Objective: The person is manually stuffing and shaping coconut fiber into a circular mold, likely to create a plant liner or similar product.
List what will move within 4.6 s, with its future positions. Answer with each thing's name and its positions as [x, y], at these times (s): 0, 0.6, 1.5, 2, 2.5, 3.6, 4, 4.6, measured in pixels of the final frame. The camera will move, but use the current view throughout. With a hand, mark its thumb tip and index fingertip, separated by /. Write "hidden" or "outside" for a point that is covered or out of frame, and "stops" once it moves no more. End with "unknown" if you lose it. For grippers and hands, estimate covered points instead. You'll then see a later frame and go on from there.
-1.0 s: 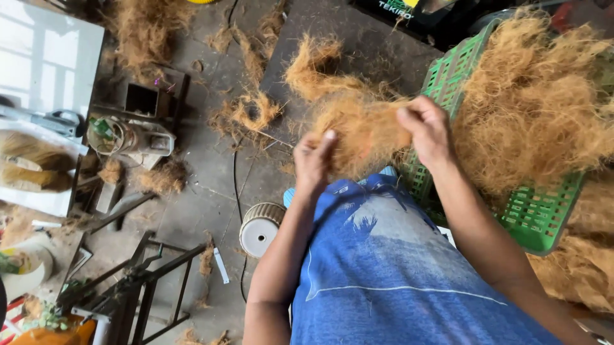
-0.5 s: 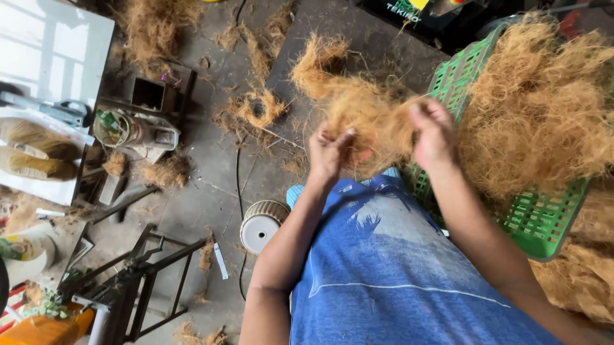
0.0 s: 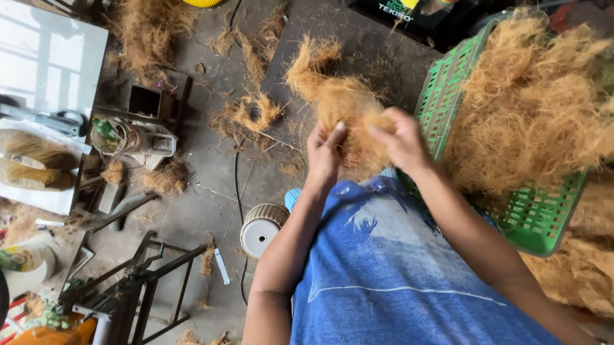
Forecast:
clump of coconut fiber: [355, 125] [360, 133] [393, 89] [358, 112] [367, 114] [349, 140] [364, 146] [355, 140]
left hand: [344, 126]/[342, 119] [357, 131]/[354, 128] [348, 143]/[344, 129] [353, 129]/[348, 122] [355, 143]/[315, 99] [332, 137]/[316, 124] [370, 138]/[363, 131] [352, 127]/[335, 112]
right hand: [366, 128]/[371, 120] [379, 140]/[380, 126] [394, 117]/[392, 94] [372, 134]/[368, 119] [386, 121]/[397, 97] [418, 108]/[417, 113] [369, 133]/[372, 138] [357, 138]/[354, 115]

